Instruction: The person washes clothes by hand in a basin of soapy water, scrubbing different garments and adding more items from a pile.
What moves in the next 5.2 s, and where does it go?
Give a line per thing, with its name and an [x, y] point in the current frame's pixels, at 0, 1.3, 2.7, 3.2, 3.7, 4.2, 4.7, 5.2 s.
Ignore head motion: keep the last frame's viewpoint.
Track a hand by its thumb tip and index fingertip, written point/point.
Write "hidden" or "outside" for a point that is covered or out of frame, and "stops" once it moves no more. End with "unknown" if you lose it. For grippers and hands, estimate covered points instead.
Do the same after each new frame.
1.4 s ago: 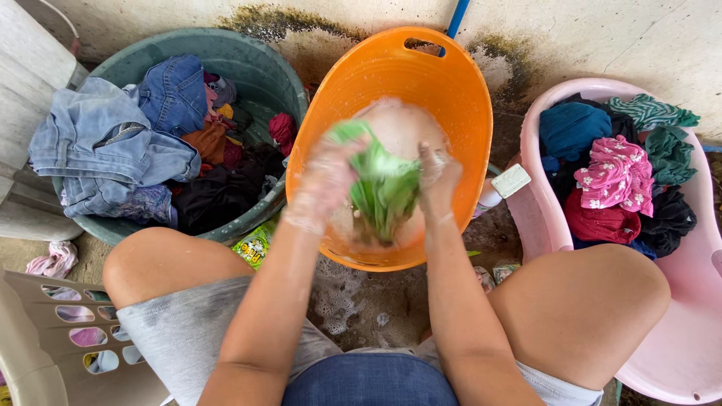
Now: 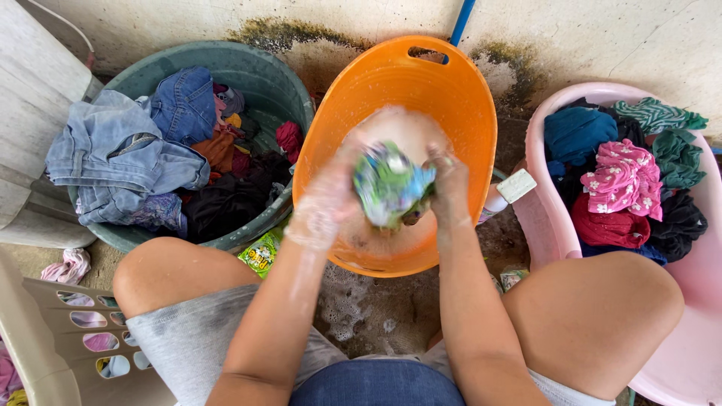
green shirt with blue print: [390, 184] [368, 163] [381, 154] [341, 173] [397, 202] [375, 175] [357, 195] [392, 190]
left hand: [355, 139]/[384, 128] [280, 116]/[339, 115] [301, 128]/[340, 149] [284, 129]/[313, 135] [396, 166]/[389, 165] [344, 139]/[354, 143] [371, 163]/[364, 183] [372, 165]/[355, 152]
right hand: [431, 146]/[428, 159] [426, 142]/[423, 157] [456, 138]/[458, 116] [375, 185]/[373, 162] [430, 157]/[435, 163] [385, 205]/[388, 147] [319, 198]/[331, 183] [448, 137]/[448, 155]

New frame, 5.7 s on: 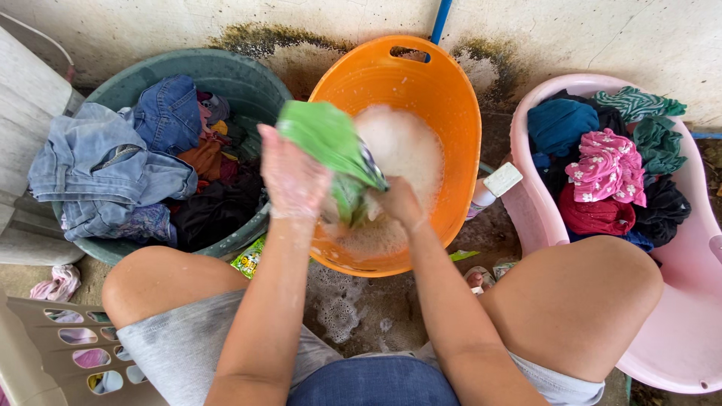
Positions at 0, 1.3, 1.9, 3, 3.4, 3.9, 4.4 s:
green shirt with blue print: [335, 156] [342, 179] [373, 209] [375, 211] [332, 177] [381, 212] [360, 189]
left hand: [261, 131]/[306, 114] [324, 153]/[336, 157] [383, 192]/[379, 190] [379, 202]/[362, 165] [264, 128]/[262, 134] [367, 169]/[376, 176] [351, 150]/[351, 149]
right hand: [358, 191]/[365, 172] [321, 192]/[322, 177] [378, 160]/[394, 178] [377, 168]/[385, 179] [383, 181]/[382, 171] [385, 155]/[391, 159] [373, 206]/[377, 194]

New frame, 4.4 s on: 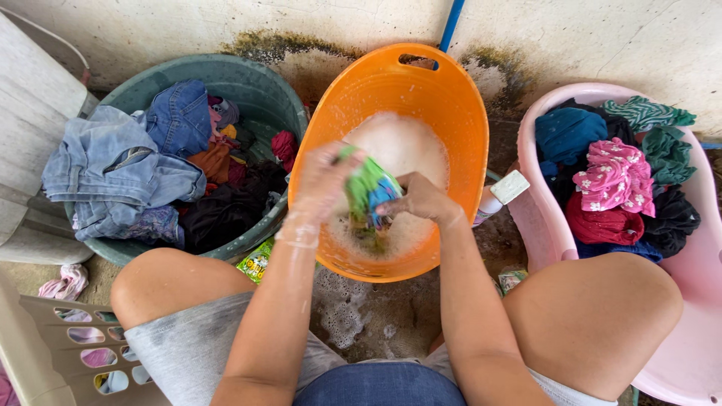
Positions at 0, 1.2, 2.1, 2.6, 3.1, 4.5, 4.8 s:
green shirt with blue print: [370, 194] [362, 185] [394, 213] [332, 177] [381, 202] [383, 207] [388, 205]
left hand: [362, 155]/[362, 154] [352, 144]/[355, 144] [368, 195]/[361, 182] [246, 125]/[255, 125] [360, 170]/[373, 173] [365, 175]/[378, 177] [387, 198]/[386, 160]
right hand: [382, 211]/[386, 199] [374, 214]/[378, 205] [418, 156]/[423, 174] [373, 196]/[372, 180] [368, 176]/[376, 169] [387, 157]/[387, 166] [388, 162]/[407, 175]

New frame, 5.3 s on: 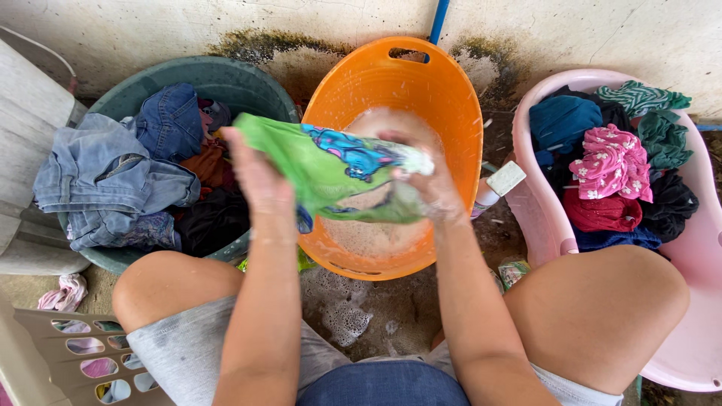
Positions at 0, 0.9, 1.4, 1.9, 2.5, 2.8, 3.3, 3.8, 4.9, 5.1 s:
green shirt with blue print: [338, 169] [375, 191] [334, 206] [366, 204] [328, 197] [362, 206] [364, 177] [336, 189] [329, 182] [337, 199]
left hand: [229, 135]/[264, 124] [374, 183]/[371, 174] [321, 177]/[338, 168] [387, 188]/[380, 175] [303, 160]/[317, 156] [353, 175]/[365, 176] [342, 152]/[357, 148] [332, 162]/[341, 169] [261, 133]/[315, 136] [271, 147]/[307, 154]
right hand: [393, 178]/[390, 145] [375, 198]/[380, 178] [302, 206]/[308, 193] [357, 173]/[375, 170] [299, 227]/[300, 196] [361, 170]/[366, 166] [364, 175]/[364, 157] [329, 182]/[325, 183] [358, 215]/[361, 195] [340, 183]/[338, 161]

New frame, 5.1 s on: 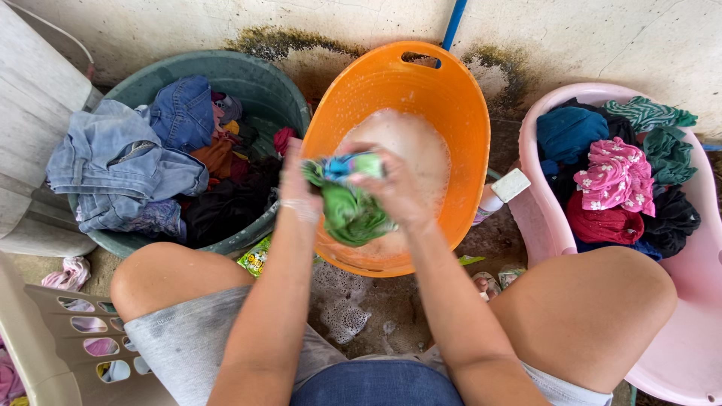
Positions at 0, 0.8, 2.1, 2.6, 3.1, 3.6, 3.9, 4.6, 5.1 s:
green shirt with blue print: [350, 197] [384, 141] [408, 170] [367, 186] [405, 188] [645, 201] [617, 287] stops
black sock with light blue patch: hidden hidden hidden hidden hidden hidden hidden [312, 156] [285, 161]
left hand: [284, 142]/[319, 150] [305, 170]/[306, 169] [374, 177]/[386, 174] [354, 165]/[355, 159] [389, 167]/[383, 157] [465, 162]/[448, 143] [337, 118]/[327, 104] [287, 170]/[278, 151] [294, 177]/[289, 165]
right hand: [352, 182]/[352, 159] [392, 152]/[405, 145] [395, 152]/[411, 137] [390, 171]/[376, 159] [424, 173]/[416, 168] [634, 200]/[634, 201] [393, 155]/[395, 146] [326, 165]/[346, 129] [303, 178]/[323, 142]

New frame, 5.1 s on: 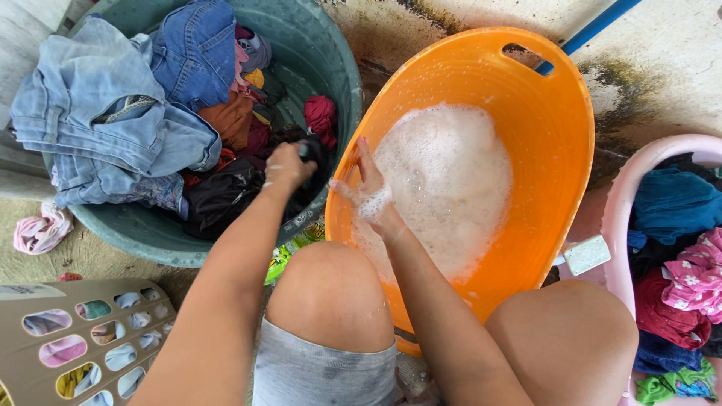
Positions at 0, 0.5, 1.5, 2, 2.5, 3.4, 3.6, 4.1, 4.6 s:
black garment: [228, 194] [228, 194] [404, 114] [450, 158] [420, 209] stops
black sock with light blue patch: [308, 151] [404, 117] hidden hidden hidden hidden hidden hidden hidden
dark maroon garment: [265, 138] [265, 138] [265, 138] [255, 180] [432, 114] [481, 172] stops
gray-blue garment: [315, 215] [315, 215] [315, 215] [315, 215] [315, 215] [396, 135] [471, 127] [459, 163] [459, 163]
black polka-dot garment: hidden hidden hidden hidden hidden [255, 207] [255, 207] [282, 203] [382, 139]
left hand: [313, 168]/[308, 150] [366, 143]/[363, 100] [296, 94]/[296, 60] [248, 197]/[238, 176] [301, 122]/[314, 78] [302, 99]/[306, 60] [263, 175]/[267, 163] [286, 186]/[289, 172] [410, 113]/[406, 43]
right hand: [332, 183]/[362, 139] [424, 114]/[411, 92] [394, 129]/[416, 84] [432, 154]/[451, 131] [446, 129]/[412, 107] [400, 135]/[418, 104] [471, 125]/[516, 108] [420, 150]/[435, 128] [340, 184]/[337, 158]

